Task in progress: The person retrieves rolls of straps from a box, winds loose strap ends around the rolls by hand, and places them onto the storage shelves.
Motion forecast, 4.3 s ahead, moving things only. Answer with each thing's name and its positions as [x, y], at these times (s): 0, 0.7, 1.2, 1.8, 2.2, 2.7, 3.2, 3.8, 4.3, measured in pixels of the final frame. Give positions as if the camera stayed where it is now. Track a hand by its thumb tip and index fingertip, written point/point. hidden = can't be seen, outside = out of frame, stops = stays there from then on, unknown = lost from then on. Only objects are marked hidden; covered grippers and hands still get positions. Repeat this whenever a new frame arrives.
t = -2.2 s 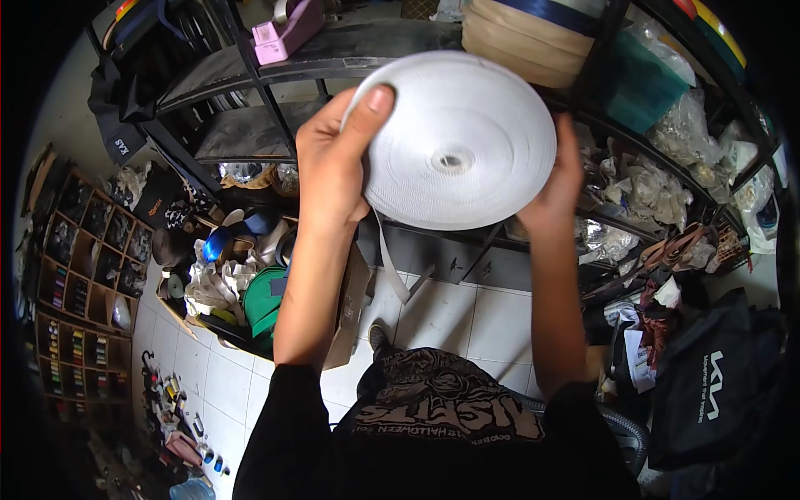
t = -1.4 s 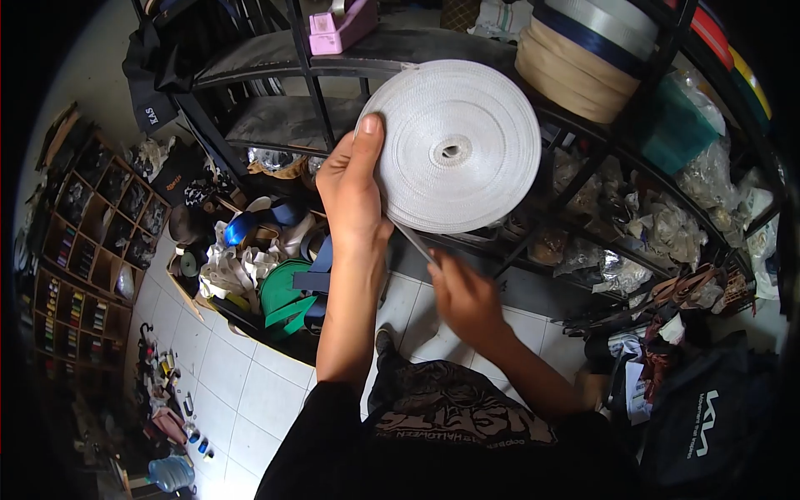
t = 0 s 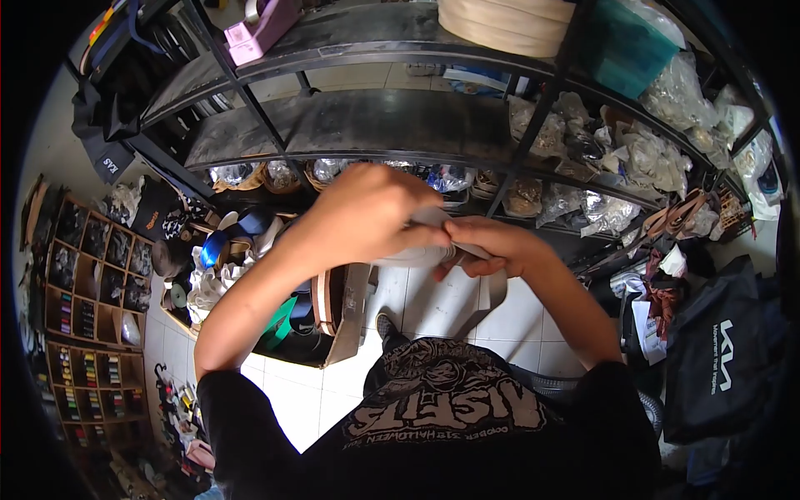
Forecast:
large white strap roll: [416, 240] [386, 147] [432, 150] [448, 207] [450, 218] [423, 89] [474, 62] [477, 141] [460, 107]
left hand: [436, 242]/[429, 210] [275, 107]/[309, 101] [330, 121]/[359, 115] [424, 147]/[426, 143] [458, 165]/[452, 156] [303, 54]/[346, 55] [442, 144]/[439, 118] [405, 103]/[420, 102] [348, 65]/[386, 66]
right hand: [445, 221]/[431, 247] [486, 150]/[484, 92] [504, 139]/[505, 100] [479, 180]/[470, 139] [458, 184]/[449, 147] [492, 111]/[516, 68] [567, 86]/[570, 63] [526, 121]/[527, 72] [527, 87]/[534, 53]

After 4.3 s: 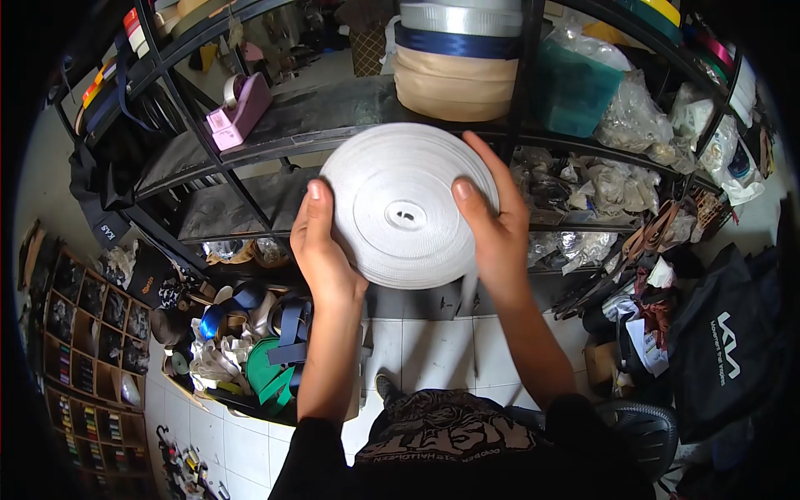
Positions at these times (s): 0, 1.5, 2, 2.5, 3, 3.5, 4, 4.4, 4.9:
large white strap roll: [406, 206] [431, 181] [465, 142] [581, 164] [595, 114] [352, 130] [333, 115] [300, 160] [217, 238]
left hand: [310, 182]/[344, 170] [331, 139]/[365, 136] [367, 106]/[406, 104] [517, 116]/[529, 104] [540, 138]/[497, 49] [287, 163]/[278, 125] [287, 135]/[283, 114] [261, 201]/[241, 168] [188, 290]/[174, 255]
right hand: [460, 181]/[468, 140] [488, 161]/[499, 119] [486, 196]/[562, 144] [559, 248]/[678, 197] [612, 242]/[689, 151] [349, 193]/[431, 95] [329, 147]/[381, 75] [293, 223]/[357, 119] [214, 306]/[233, 202]

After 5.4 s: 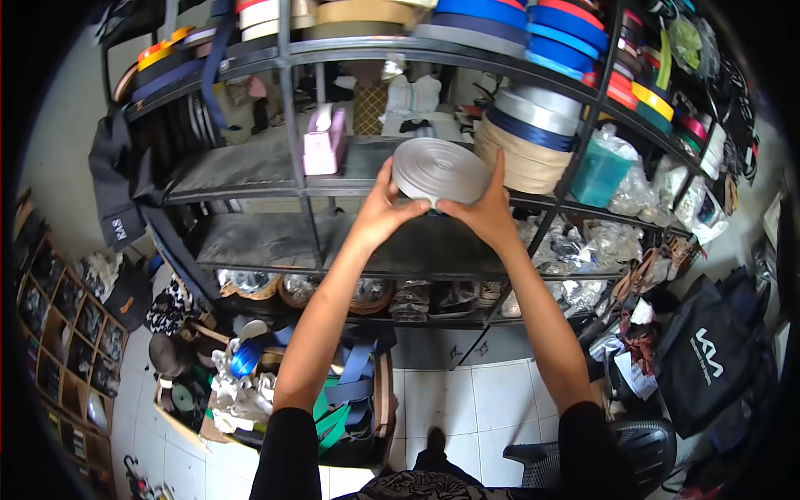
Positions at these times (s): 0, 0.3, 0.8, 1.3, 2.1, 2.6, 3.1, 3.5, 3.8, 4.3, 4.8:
large white strap roll: [440, 172] [441, 151] [437, 154] [439, 154] [426, 155] stops
golden yellow strap roll: [181, 34] [181, 34] [181, 34] [181, 34] [181, 34] [181, 34] [181, 34] [181, 34] [180, 36] [187, 33] [172, 16]
left hand: [427, 202]/[394, 161] [433, 164]/[411, 144] [423, 170]/[403, 146] [424, 171]/[401, 150] [259, 346]/[259, 333] [153, 265]/[154, 247] [90, 127]/[94, 117] [121, 71]/[124, 57] [129, 70]/[135, 53] [111, 92]/[113, 81] [96, 106]/[95, 93]
right hand: [441, 208]/[501, 154] [444, 169]/[494, 132] [435, 172]/[481, 137] [444, 169]/[486, 141] [417, 365]/[427, 349] [272, 279]/[268, 256] [125, 124]/[124, 112] [161, 42]/[153, 30] [180, 36]/[168, 23] [185, 34]/[179, 29] [158, 33]/[167, 22]

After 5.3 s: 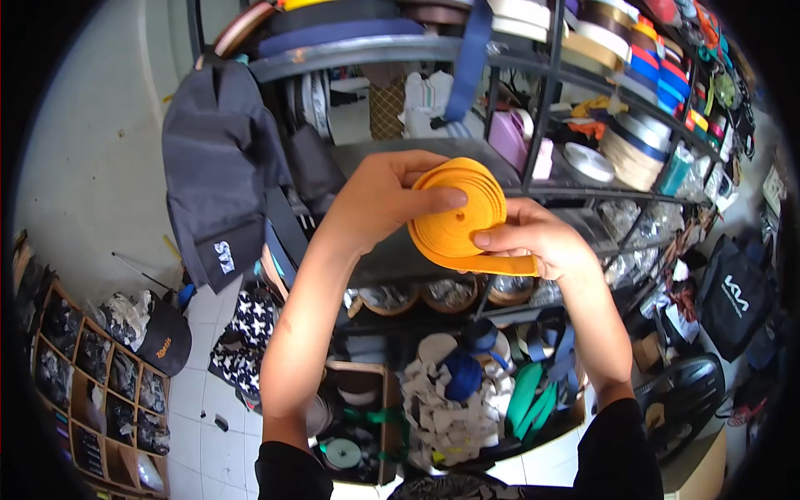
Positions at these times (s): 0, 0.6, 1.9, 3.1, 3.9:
golden yellow strap roll: [458, 214] [542, 292] [545, 383] [519, 400] [510, 395]
left hand: [462, 200]/[462, 172] [542, 286]/[528, 260] [561, 356]/[557, 352] [537, 379]/[538, 363] [518, 372]/[520, 356]
right hand: [479, 242]/[459, 228] [552, 394]/[531, 385] [565, 410]/[564, 352] [551, 402]/[552, 347] [542, 392]/[543, 375]

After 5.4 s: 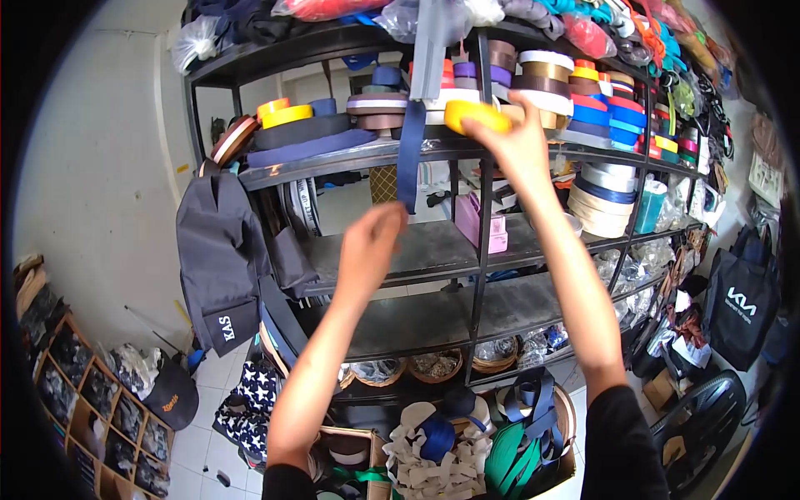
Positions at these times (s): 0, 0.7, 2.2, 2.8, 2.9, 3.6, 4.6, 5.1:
golden yellow strap roll: [478, 119] hidden [407, 57] stops
small orange strap roll: [274, 107] [274, 107] hidden [338, 71] [369, 76] [402, 94] [416, 57] [421, 44]
left hand: [395, 216]/[402, 210] [400, 110]/[395, 97] [292, 102]/[275, 103] [347, 68]/[318, 53] [381, 67]/[348, 54] [403, 87]/[390, 68] [274, 94]/[275, 81] [279, 117]/[284, 109]
right hand: [466, 126]/[517, 97] [433, 51]/[442, 33] [438, 49]/[450, 49] [411, 67]/[417, 57] [385, 92]/[388, 53] [414, 109]/[414, 85] [436, 42]/[439, 36] [429, 42]/[432, 36]

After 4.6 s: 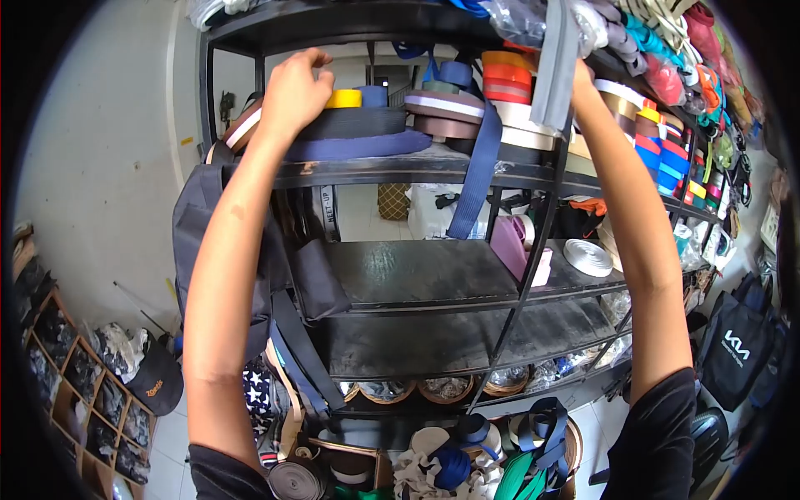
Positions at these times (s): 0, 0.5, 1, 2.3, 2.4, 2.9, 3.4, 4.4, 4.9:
small blue strap roll: [372, 96] [372, 96] [372, 96] [446, 54] [447, 52] [458, 60] stops
brown roll with white stripe: [244, 125] [244, 125] [244, 125] [244, 125] [244, 125] [244, 125] [244, 125] [266, 111] [253, 91]
bright yellow strap roll: [344, 99] [344, 99] [344, 99] [344, 99] [344, 99] [344, 99] [344, 99] [303, 106] [303, 100]
left hand: [324, 68]/[325, 53] [324, 100]/[329, 90] [324, 100]/[327, 93] [324, 99]/[325, 93] [324, 99]/[325, 94] [327, 99]/[322, 98] [325, 100]/[321, 99] [248, 145]/[237, 120] [248, 114]/[227, 106]
right hand: [531, 51]/[533, 44] [516, 47]/[518, 41] [443, 65]/[443, 57] [425, 46]/[449, 37] [426, 42]/[452, 35] [437, 41]/[460, 39] [435, 36]/[460, 40] [296, 113]/[334, 92] [307, 94]/[341, 84]

